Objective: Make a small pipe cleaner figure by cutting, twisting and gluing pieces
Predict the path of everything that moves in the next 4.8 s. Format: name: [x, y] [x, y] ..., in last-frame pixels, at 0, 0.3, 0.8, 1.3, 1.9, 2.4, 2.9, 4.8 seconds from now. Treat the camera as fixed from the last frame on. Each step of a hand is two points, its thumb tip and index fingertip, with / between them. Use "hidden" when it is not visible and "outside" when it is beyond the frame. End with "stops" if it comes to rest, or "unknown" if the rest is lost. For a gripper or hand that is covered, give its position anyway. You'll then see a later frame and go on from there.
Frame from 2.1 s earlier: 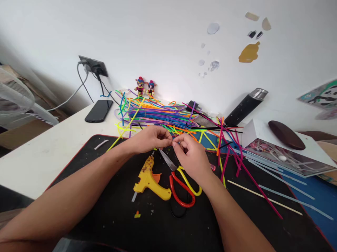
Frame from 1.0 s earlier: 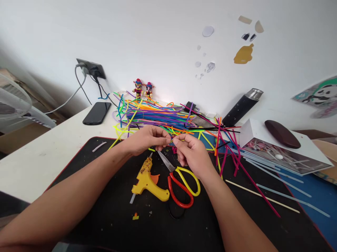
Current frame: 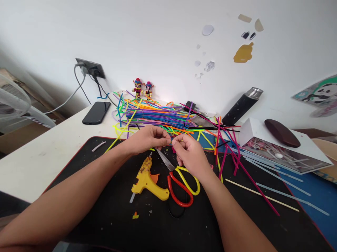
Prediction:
tiny pipe cleaner piece: [172, 141] [171, 140] [171, 141] [170, 143] [167, 145] [168, 144] [171, 139] [175, 133]
left hand: [175, 144]/[169, 145] [174, 140]/[167, 141] [172, 145]/[168, 146] [162, 146]/[162, 148] [163, 145]/[162, 147] stops

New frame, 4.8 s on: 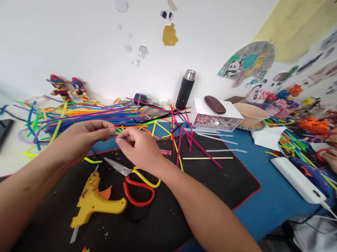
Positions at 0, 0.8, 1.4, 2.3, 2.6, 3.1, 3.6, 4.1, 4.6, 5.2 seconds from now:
tiny pipe cleaner piece: [116, 135] [118, 136] [116, 138] [115, 138] [117, 140] [116, 140] [116, 141] [115, 141] [116, 140] [115, 143]

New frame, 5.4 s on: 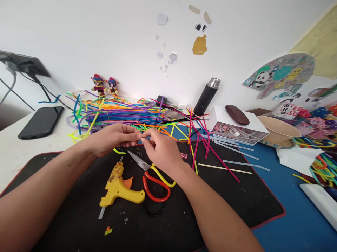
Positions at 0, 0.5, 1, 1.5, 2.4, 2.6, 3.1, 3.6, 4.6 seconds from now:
yellow hot glue gun: [117, 188] [117, 188] [117, 188] [117, 188] [117, 188] [117, 188] [117, 188] [113, 188] [115, 177]
tiny pipe cleaner piece: [142, 137] [143, 137] [142, 137] [142, 138] [140, 137] [141, 137] [140, 137] [129, 122] [115, 107]
left hand: [147, 138]/[138, 144] [147, 137]/[138, 145] [146, 137]/[138, 145] [145, 138]/[137, 145] [143, 137]/[136, 143] [144, 138]/[139, 144] [141, 136]/[136, 141] [132, 124]/[126, 129] [117, 109]/[111, 117]
right hand: [144, 139]/[143, 138] [145, 140]/[144, 139] [145, 140]/[144, 138] [144, 140]/[144, 139] [143, 140]/[142, 138] [143, 140]/[143, 138] [143, 140]/[143, 141] [104, 213]/[117, 183] [117, 193]/[127, 181]

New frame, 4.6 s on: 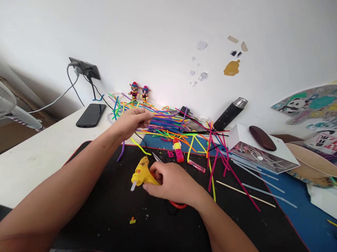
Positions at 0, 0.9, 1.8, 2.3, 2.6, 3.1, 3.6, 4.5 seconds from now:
yellow hot glue gun: [143, 174] [191, 134] [187, 137] [187, 136] [189, 134] [187, 135] [185, 135] [183, 136]
tiny pipe cleaner piece: [153, 115] [172, 151] [172, 153] [170, 151] [171, 149] [169, 148] [168, 149] [170, 150]
left hand: [155, 116]/[148, 122] [168, 154]/[169, 157] [169, 157]/[169, 158] [168, 154]/[167, 156] [168, 151]/[168, 154] [166, 151]/[166, 153] [165, 152]/[164, 154] [168, 155]/[168, 157]
right hand: [145, 188]/[152, 180] [192, 132]/[184, 139] [188, 133]/[179, 142] [188, 134]/[179, 142] [188, 134]/[183, 141] [185, 135]/[179, 142] [182, 136]/[178, 143] [179, 137]/[175, 144]

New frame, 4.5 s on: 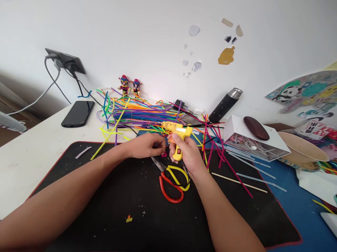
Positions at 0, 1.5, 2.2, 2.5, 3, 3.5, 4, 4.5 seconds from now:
yellow hot glue gun: [177, 131] [184, 157] [183, 158] stops
right hand: [172, 133]/[169, 140] [176, 161]/[185, 179] [175, 161]/[186, 179] [174, 161]/[185, 177] stops

